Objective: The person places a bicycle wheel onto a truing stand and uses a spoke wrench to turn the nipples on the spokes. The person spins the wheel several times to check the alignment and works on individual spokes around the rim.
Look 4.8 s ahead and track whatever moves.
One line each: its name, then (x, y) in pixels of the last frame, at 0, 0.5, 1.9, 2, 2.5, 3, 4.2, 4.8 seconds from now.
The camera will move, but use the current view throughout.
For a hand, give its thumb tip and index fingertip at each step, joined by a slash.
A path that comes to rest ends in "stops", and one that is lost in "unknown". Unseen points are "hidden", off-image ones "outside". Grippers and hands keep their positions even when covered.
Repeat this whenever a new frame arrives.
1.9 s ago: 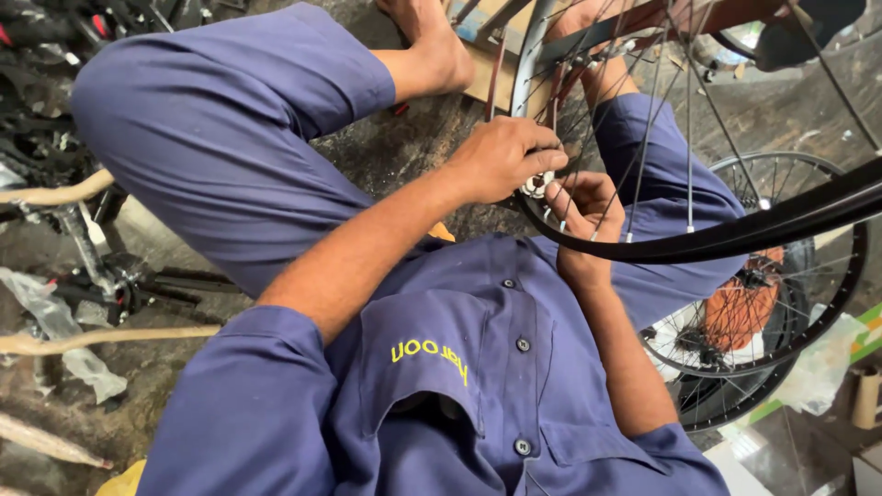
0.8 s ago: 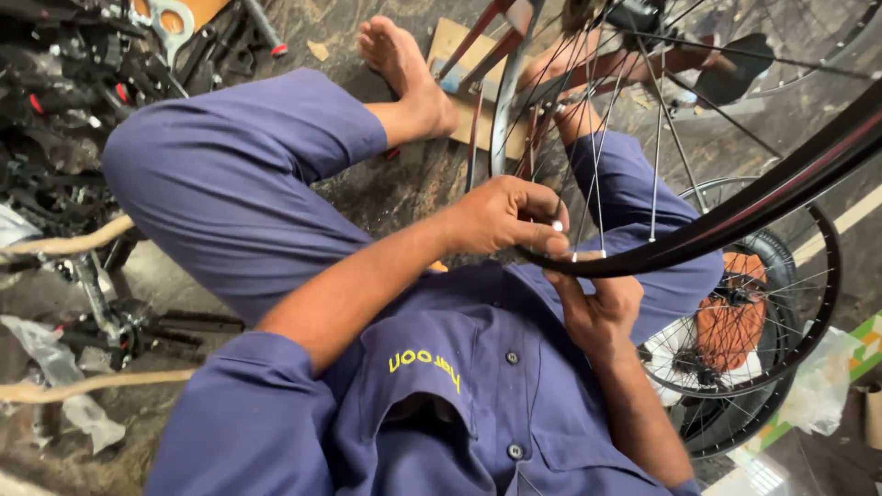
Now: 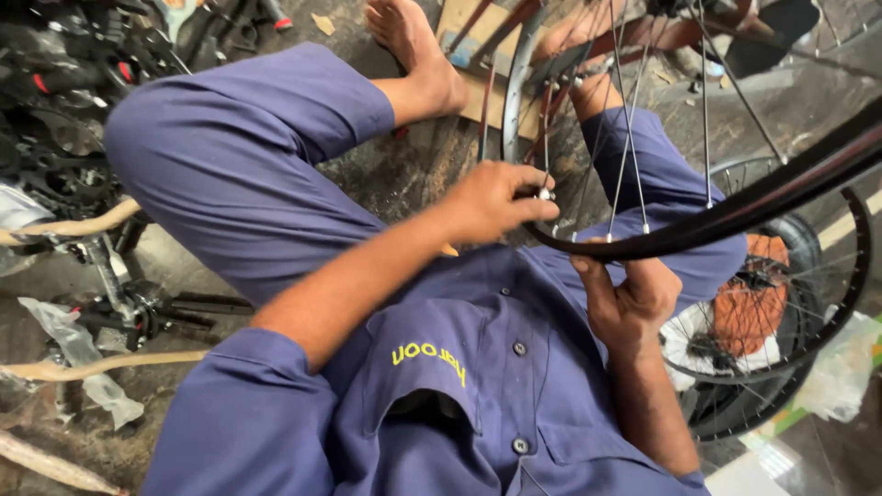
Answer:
black spoked bicycle wheel with red rim tape: (685, 87) (695, 86) (682, 91) (683, 91) (692, 87) (695, 85) (695, 102) (686, 100)
round silver spoke wrench: (546, 194) (551, 199) (533, 197) (533, 195) (540, 193) (545, 205) (552, 228) (513, 181)
left hand: (552, 210)/(547, 187) (582, 208)/(553, 173) (546, 169)/(546, 161) (546, 171)/(547, 165) (553, 205)/(541, 178) (547, 232)/(546, 205) (548, 230)/(567, 217) (536, 132)/(534, 107)
right hand: (579, 248)/(592, 238) (555, 240)/(562, 232) (539, 206)/(535, 184) (538, 204)/(534, 188) (523, 241)/(541, 225) (539, 248)/(556, 240) (576, 268)/(583, 260) (528, 179)/(525, 167)

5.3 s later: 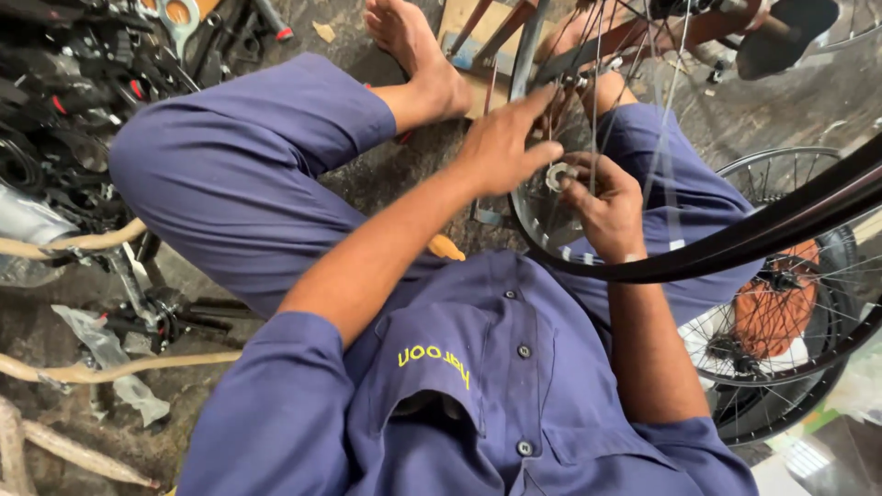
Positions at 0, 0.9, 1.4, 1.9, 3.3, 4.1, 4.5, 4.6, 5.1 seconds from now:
black spoked bicycle wheel with red rim tape: (693, 96) (694, 97) (694, 93) (683, 79) (689, 70) (683, 77) (687, 79) (690, 78) (694, 86)
round silver spoke wrench: (558, 176) hidden hidden (597, 226) (544, 193) (541, 185) (536, 186) (536, 180) (582, 228)
left hand: (564, 146)/(556, 77) (561, 154)/(555, 89) (568, 152)/(559, 85) (634, 149)/(610, 136) (582, 157)/(565, 96) (555, 121)/(548, 62) (551, 124)/(545, 65) (551, 124)/(547, 65) (577, 164)/(569, 118)
right hand: (565, 183)/(567, 161) (533, 184)/(545, 172) (527, 180)/(543, 174) (624, 213)/(582, 155) (532, 203)/(544, 184) (547, 186)/(545, 164) (528, 197)/(530, 187) (518, 184)/(544, 179) (611, 226)/(588, 198)

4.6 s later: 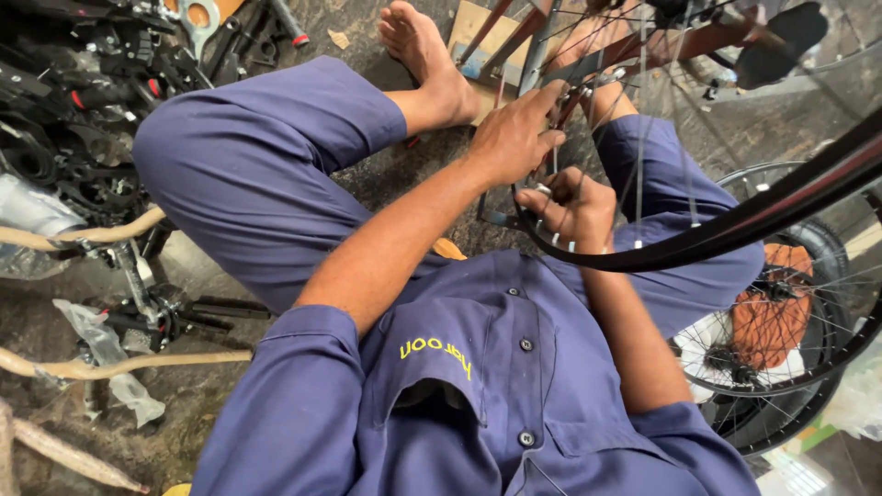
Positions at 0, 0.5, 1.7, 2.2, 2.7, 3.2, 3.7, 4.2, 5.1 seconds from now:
black spoked bicycle wheel with red rim tape: (696, 96) (700, 104) (564, 99) (605, 145) (700, 128) (692, 110) (703, 110) (714, 94) (710, 109)
round silver spoke wrench: (543, 190) (589, 238) (571, 194) (573, 202) (570, 201) (562, 180) (558, 189) (559, 198) (541, 167)
left hand: (559, 137)/(557, 79) (586, 175)/(579, 131) (521, 249)/(519, 248) (528, 257)/(541, 238) (577, 285)/(571, 260) (569, 151)/(566, 141) (567, 177)/(570, 161) (561, 214)/(554, 188) (547, 162)/(543, 153)
right hand: (526, 193)/(551, 190) (617, 237)/(595, 209) (575, 206)/(573, 200) (569, 213)/(573, 191) (574, 205)/(578, 184) (563, 186)/(565, 165) (563, 200)/(559, 180) (543, 241)/(567, 225) (571, 262)/(586, 252)

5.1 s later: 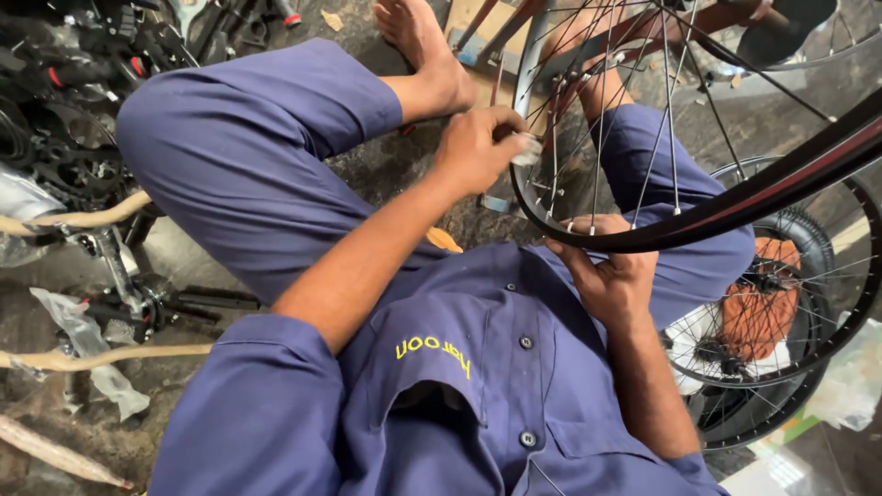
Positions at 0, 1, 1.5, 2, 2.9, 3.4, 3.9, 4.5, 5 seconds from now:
black spoked bicycle wheel with red rim tape: (692, 85) (684, 100) (708, 94) (695, 93) (689, 95) (687, 98) (685, 100) (649, 134) (628, 134)
round silver spoke wrench: (525, 149) (550, 196) (584, 231) (544, 193) (534, 179) (525, 187) (517, 174) (566, 183) (564, 188)
left hand: (531, 144)/(528, 135) (565, 213)/(553, 201) (566, 233)/(596, 214) (556, 213)/(540, 165) (550, 148)/(549, 139) (525, 205)/(526, 179) (545, 143)/(545, 112) (523, 258)/(531, 244) (513, 245)/(527, 220)
right hand: (551, 240)/(567, 230) (573, 247)/(578, 233) (625, 263)/(639, 250) (575, 202)/(571, 187) (538, 188)/(540, 173) (544, 217)/(548, 194) (527, 177)/(528, 164) (574, 177)/(580, 174) (564, 200)/(569, 193)

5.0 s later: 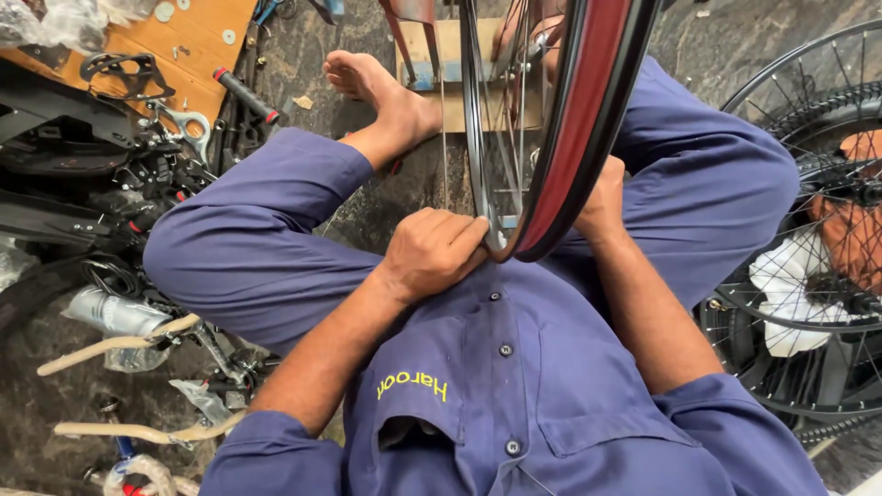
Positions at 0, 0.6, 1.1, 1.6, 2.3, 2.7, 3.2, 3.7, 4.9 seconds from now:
black spoked bicycle wheel with red rim tape: (551, 96) (570, 98) (555, 102) (558, 101) (614, 7) (596, 12) (598, 12) (555, 24) (590, 14)
round silver spoke wrench: (547, 159) (547, 165) (540, 160) (540, 163) (512, 144) (510, 156) (506, 157) (529, 194) (507, 166)
left hand: (487, 249)/(486, 223) (479, 242)/(473, 223) (487, 254)/(486, 231) (503, 268)/(490, 243) (506, 131)/(486, 85) (506, 138)/(490, 94) (509, 133)/(488, 89) (511, 147)/(506, 125) (494, 147)/(498, 127)
right hand: (553, 170)/(555, 162) (552, 163)/(559, 152) (544, 161)/(558, 146) (545, 161)/(553, 151) (510, 143)/(511, 123) (504, 156)/(509, 150) (501, 167)/(503, 153) (552, 191)/(512, 160) (504, 176)/(510, 153)

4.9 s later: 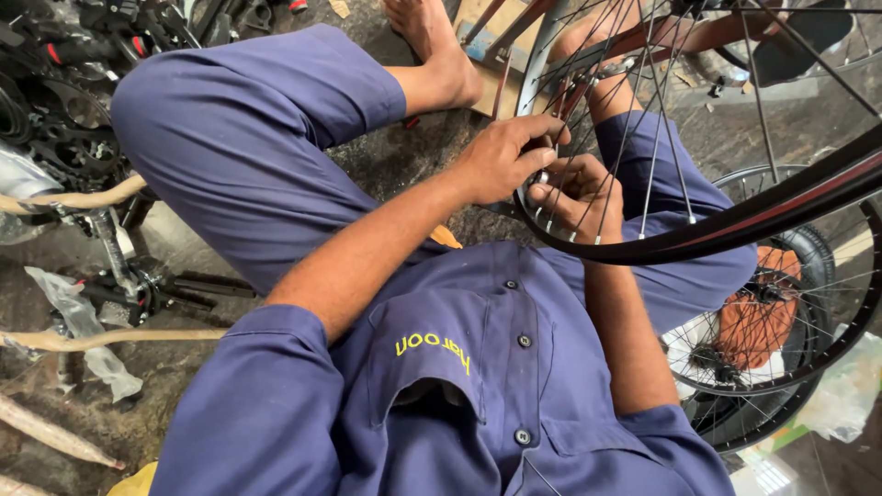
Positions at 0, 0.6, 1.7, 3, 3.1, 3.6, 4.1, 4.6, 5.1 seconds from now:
black spoked bicycle wheel with red rim tape: (697, 90) (700, 85) (707, 88) (760, 125) (737, 118) (608, 117) (574, 80) (568, 86) (567, 91)
round silver spoke wrench: (542, 179) (539, 171) (537, 177) (554, 180) (550, 181) (531, 184) (513, 187) stops
left hand: (547, 157)/(557, 141) (545, 193)/(539, 170) (547, 147)/(549, 139) (712, 259)/(769, 111) (635, 274)/(691, 168) (512, 194)/(494, 185) (525, 236)/(506, 202) (524, 240)/(520, 216) (525, 241)/(519, 222)
right hand: (536, 187)/(548, 169) (526, 224)/(547, 210) (530, 189)/(539, 164) (557, 166)/(572, 153) (557, 175)/(573, 161) (534, 199)/(529, 188) (520, 187)/(504, 197) (519, 186)/(501, 205) (521, 190)/(506, 206)

